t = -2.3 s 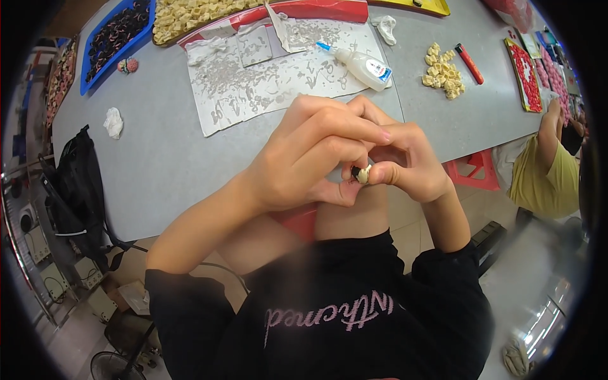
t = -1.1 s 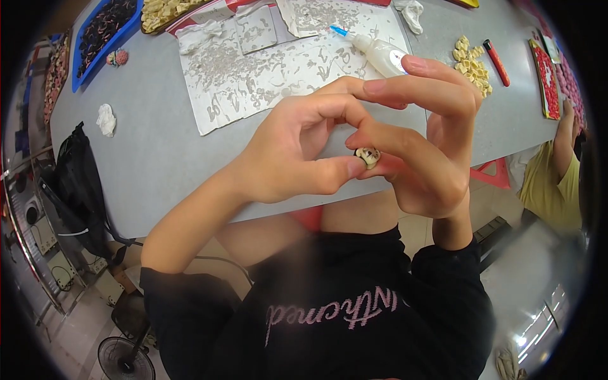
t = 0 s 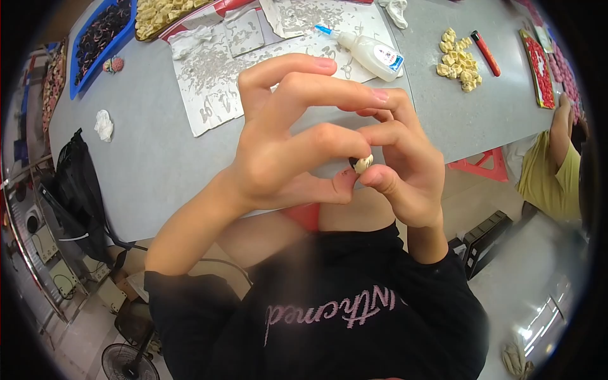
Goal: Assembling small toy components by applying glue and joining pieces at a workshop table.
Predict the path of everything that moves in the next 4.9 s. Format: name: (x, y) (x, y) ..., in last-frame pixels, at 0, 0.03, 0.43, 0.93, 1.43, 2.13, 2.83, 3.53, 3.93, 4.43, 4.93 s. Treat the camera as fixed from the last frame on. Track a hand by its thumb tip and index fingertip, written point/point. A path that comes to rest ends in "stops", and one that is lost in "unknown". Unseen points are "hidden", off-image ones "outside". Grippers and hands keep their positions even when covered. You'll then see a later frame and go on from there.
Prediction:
small cream and black toy head: (361, 163) (363, 165) (360, 175) (359, 176) (363, 164) (361, 151) (339, 110) (335, 119) (329, 133) (320, 153) (320, 153)
left hand: (367, 178)/(358, 145) (367, 180)/(359, 146) (375, 193)/(352, 157) (374, 193)/(341, 156) (347, 185)/(365, 153) (350, 165)/(368, 150) (336, 119)/(337, 106) (330, 121)/(333, 99) (251, 291)/(255, 272) (283, 179)/(270, 183) (215, 165)/(219, 157)
right hand: (354, 179)/(352, 148) (355, 180)/(353, 150) (349, 194)/(352, 165) (360, 212)/(347, 150) (361, 179)/(360, 135) (362, 147)/(360, 127) (426, 108)/(427, 87) (425, 90)/(423, 74) (462, 122)/(444, 104) (296, 110)/(295, 101) (214, 114)/(234, 80)

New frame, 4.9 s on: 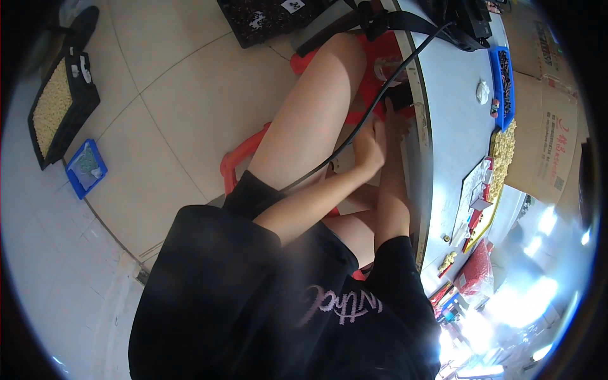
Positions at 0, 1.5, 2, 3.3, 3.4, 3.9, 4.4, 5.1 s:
white tissue sheet: hidden (403, 95) (408, 112) (402, 99) (406, 103) (409, 98) (406, 99) (383, 119)
left hand: (378, 122)/(380, 124) (402, 120)/(404, 113) (400, 124)/(400, 113) (388, 93)/(385, 100) (393, 102)/(386, 105) (380, 100)/(375, 100) (396, 108)/(393, 100) (372, 103)/(371, 95)
right hand: (384, 97)/(402, 113) (404, 112)/(403, 115) (417, 126)/(416, 122) (405, 114)/(408, 120) (403, 114)/(410, 118) (409, 104)/(409, 109) (412, 122)/(418, 126) (385, 145)/(388, 146)

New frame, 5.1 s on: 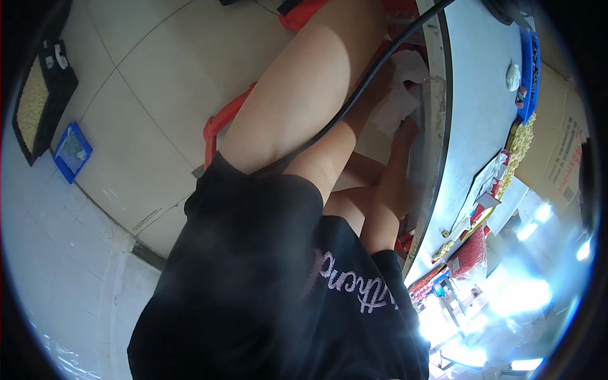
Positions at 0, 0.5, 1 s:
white tissue sheet: (400, 91) (422, 98) (434, 106)
left hand: (388, 73)/(389, 64) (415, 92)/(420, 81) (412, 85)/(409, 71)
right hand: (399, 120)/(401, 121) (413, 114)/(420, 103) (440, 112)/(443, 105)

